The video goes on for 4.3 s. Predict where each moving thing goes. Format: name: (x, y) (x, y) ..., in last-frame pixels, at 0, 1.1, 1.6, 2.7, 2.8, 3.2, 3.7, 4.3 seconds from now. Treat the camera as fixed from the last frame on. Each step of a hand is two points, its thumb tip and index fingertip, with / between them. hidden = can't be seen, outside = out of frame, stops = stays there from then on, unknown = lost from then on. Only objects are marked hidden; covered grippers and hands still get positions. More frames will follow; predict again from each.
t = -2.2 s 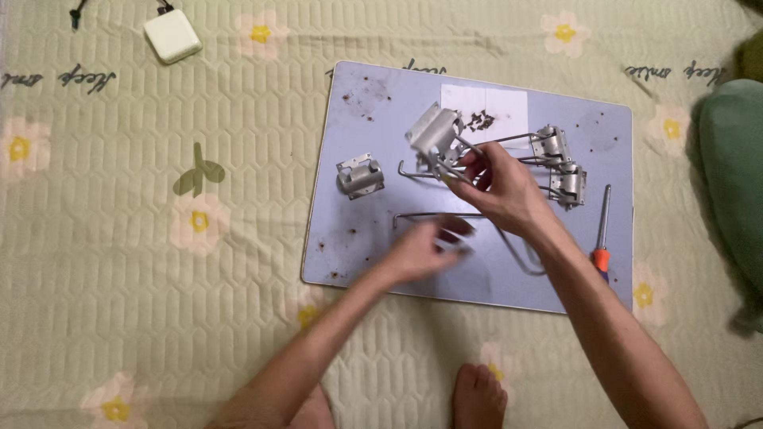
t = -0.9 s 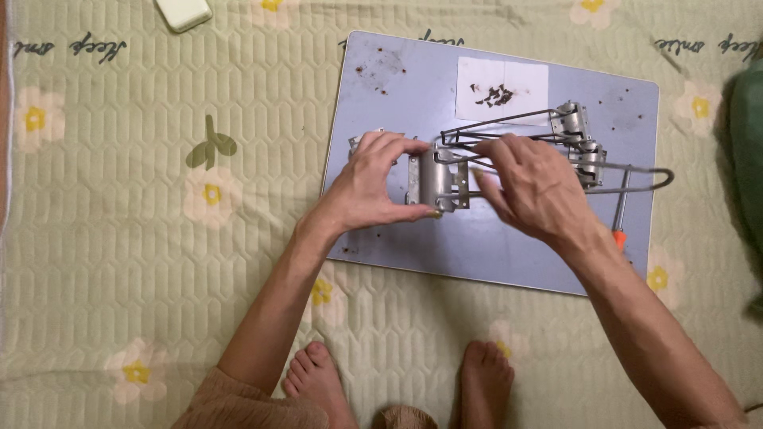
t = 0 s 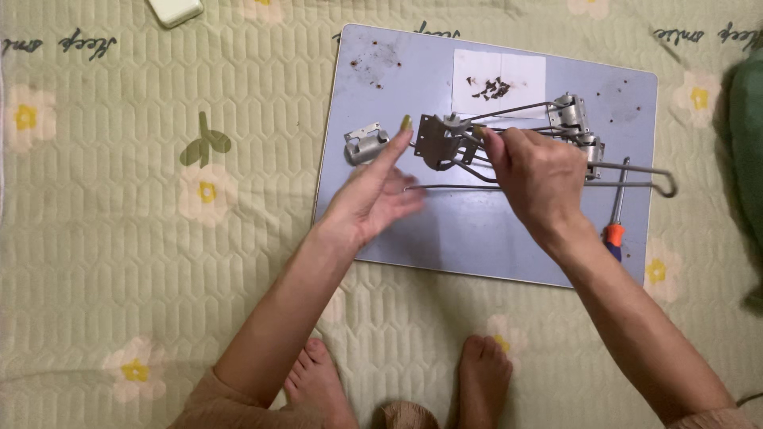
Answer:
silver metal hinge bracket: (439, 141) (429, 176) (436, 179) (435, 184) (431, 184) (433, 181) (426, 188) (429, 193)
hairpin wire table leg: (560, 169) (531, 174) (549, 165) (566, 163) (566, 159) (568, 173) (562, 179) (565, 169)
left hand: (401, 144)/(408, 165) (420, 214)/(422, 143) (434, 221)/(425, 150) (428, 223)/(427, 153) (422, 223)/(430, 153) (417, 210)/(439, 145) (413, 224)/(427, 154) (418, 228)/(428, 160)
right hand: (488, 132)/(510, 157) (476, 145)/(493, 163) (469, 158)/(485, 157) (475, 150)/(494, 171) (472, 152)/(491, 173) (461, 152)/(486, 173) (459, 163)/(480, 179) (457, 169)/(485, 186)

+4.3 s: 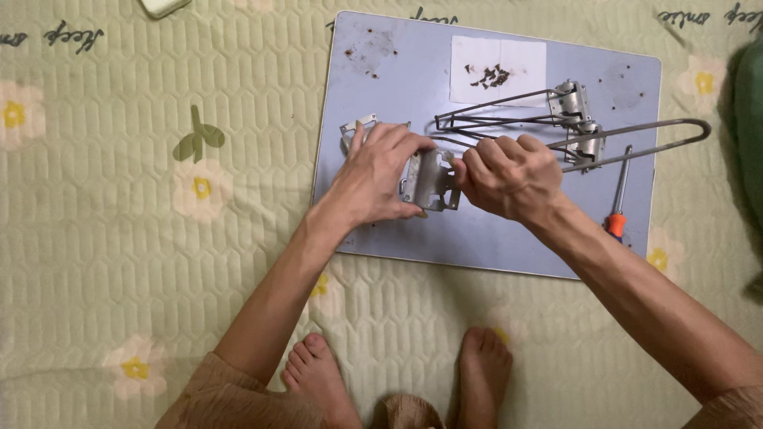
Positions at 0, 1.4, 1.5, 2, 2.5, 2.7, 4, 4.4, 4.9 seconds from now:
silver metal hinge bracket: (429, 180) (434, 176) (434, 174) (418, 191) (425, 191) (426, 190) (428, 186) (427, 190) (416, 187)
hairpin wire table leg: (572, 154) (582, 156) (582, 168) (560, 159) (569, 163) (565, 154) (573, 149) (575, 149) (566, 151)
left hand: (417, 217)/(428, 146) (425, 210)/(441, 143) (422, 203)/(446, 141) (407, 226)/(426, 160) (422, 228)/(427, 162) (420, 224)/(424, 159) (428, 221)/(425, 159) (444, 222)/(414, 168) (411, 220)/(414, 157)
right hand: (459, 155)/(487, 172) (460, 143)/(488, 165) (461, 138)/(484, 162) (446, 166)/(471, 181) (453, 161)/(482, 180) (450, 159)/(479, 168) (454, 152)/(482, 168) (450, 158)/(480, 168) (454, 148)/(482, 170)

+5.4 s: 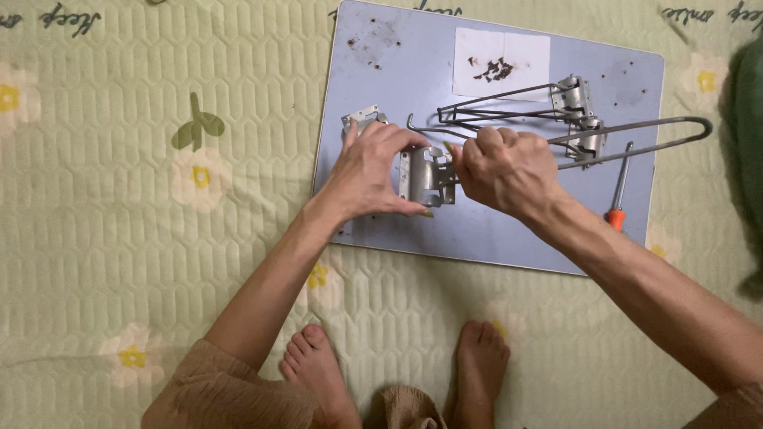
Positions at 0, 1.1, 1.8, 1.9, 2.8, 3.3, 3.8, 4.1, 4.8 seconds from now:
silver metal hinge bracket: (426, 176) (426, 182) (376, 131) (376, 128) (382, 111) (378, 103) (360, 119) stops
hairpin wire table leg: (576, 148) (580, 144) (511, 176) (497, 184) (490, 192) (486, 190) stops
left hand: (423, 214)/(421, 147) (423, 217)/(426, 148) (385, 163)/(361, 109) (386, 160)/(360, 106) (392, 143)/(366, 95) (395, 131)/(356, 98) (390, 134)/(333, 130) (376, 136)/(325, 116) (357, 156)/(341, 128)
right hand: (453, 149)/(485, 165) (461, 153)/(502, 171) (443, 194)/(471, 131) (434, 203)/(465, 141) (419, 215)/(437, 158) (420, 209)/(437, 156) (419, 197)/(432, 155) (408, 154)/(411, 134) (395, 139)/(391, 121)

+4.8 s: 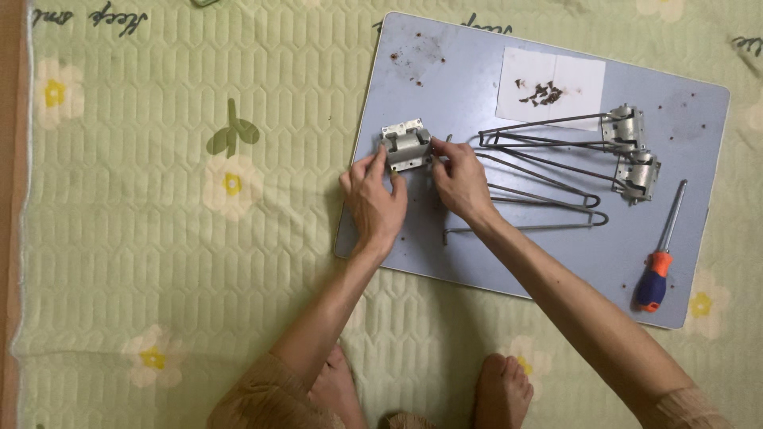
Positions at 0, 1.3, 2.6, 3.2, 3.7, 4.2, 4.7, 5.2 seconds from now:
silver metal hinge bracket: (407, 145) (421, 149) stops
silver metal hinge bracket: (622, 127) (622, 127) (622, 61) (481, 152) (490, 180) (507, 183) (499, 197) (496, 201)
hairpin wire table leg: (546, 132) (566, 134) (585, 150) (574, 205) (606, 215) (625, 201) stops
left hand: (396, 176)/(382, 147) (556, 159)/(549, 125) (588, 169)/(579, 126) (450, 142)/(464, 150) (469, 179)/(478, 182) (493, 206)/(460, 147) (494, 240)/(491, 165) (502, 233)/(497, 174)
right hand: (436, 160)/(433, 140) (636, 167)/(644, 160) (576, 123)/(593, 116) (502, 197)/(534, 147) (508, 204)/(535, 166) (542, 168)/(562, 177) (531, 179)/(550, 178) (529, 172)/(545, 183)

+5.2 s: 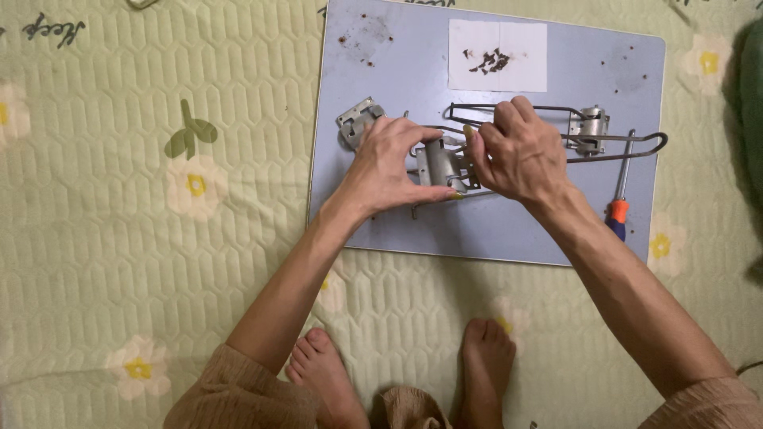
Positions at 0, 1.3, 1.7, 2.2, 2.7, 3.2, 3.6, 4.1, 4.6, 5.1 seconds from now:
silver metal hinge bracket: (444, 166) (436, 171) (433, 177) (427, 178) (424, 181) (430, 190) (433, 191) (384, 133) (367, 124) (362, 123)
hairpin wire table leg: (563, 149) (575, 150) (572, 155) (568, 148) (571, 136) (578, 127) (578, 135) (557, 157) (573, 159) (522, 164)
left hand: (449, 195)/(439, 137) (430, 205)/(445, 139) (429, 209)/(445, 147) (427, 205)/(428, 148) (423, 213)/(425, 150) (431, 223)/(424, 162) (425, 223)/(428, 162) (394, 162)/(375, 105) (379, 144)/(347, 105) (375, 147)/(341, 102)
right hand: (471, 132)/(488, 143) (462, 137)/(486, 157) (454, 146)/(483, 165) (454, 145)/(483, 163) (442, 150)/(480, 159) (439, 164)/(472, 162) (449, 147)/(488, 161) (476, 134)/(494, 150) (517, 143)/(528, 120) (444, 178)/(463, 134)

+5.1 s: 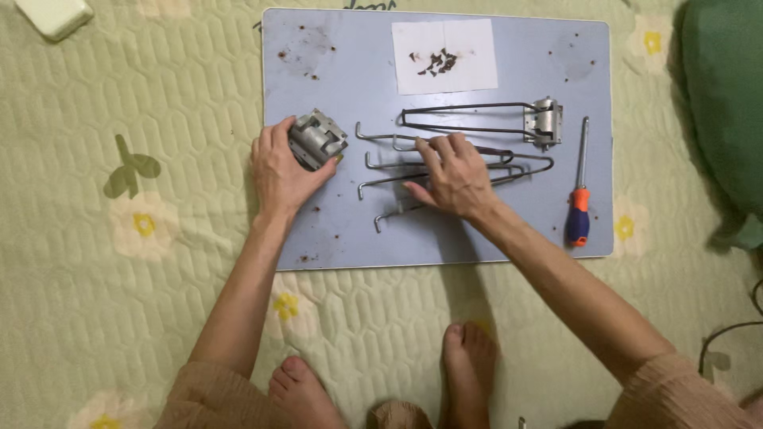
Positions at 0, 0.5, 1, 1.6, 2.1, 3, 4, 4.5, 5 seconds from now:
wire table leg with hinge bracket: (522, 122) (522, 122) (519, 119) (530, 103) (425, 131) (387, 136) (428, 142) (442, 150) (442, 152)
left hand: (333, 161)/(292, 119) (333, 164)/(289, 119) (346, 160)/(293, 116) (361, 161)/(326, 120) (374, 85)/(409, 100) (343, 75)/(383, 61) (400, 185)/(394, 92) (419, 193)/(411, 106) (423, 193)/(404, 117)
right hand: (407, 185)/(420, 140) (402, 187)/(415, 145) (516, 127)/(507, 90) (525, 103)/(513, 88) (437, 159)/(432, 164) (416, 141)/(436, 101) (435, 131)/(437, 97) (459, 112)/(468, 125) (443, 108)/(472, 136)

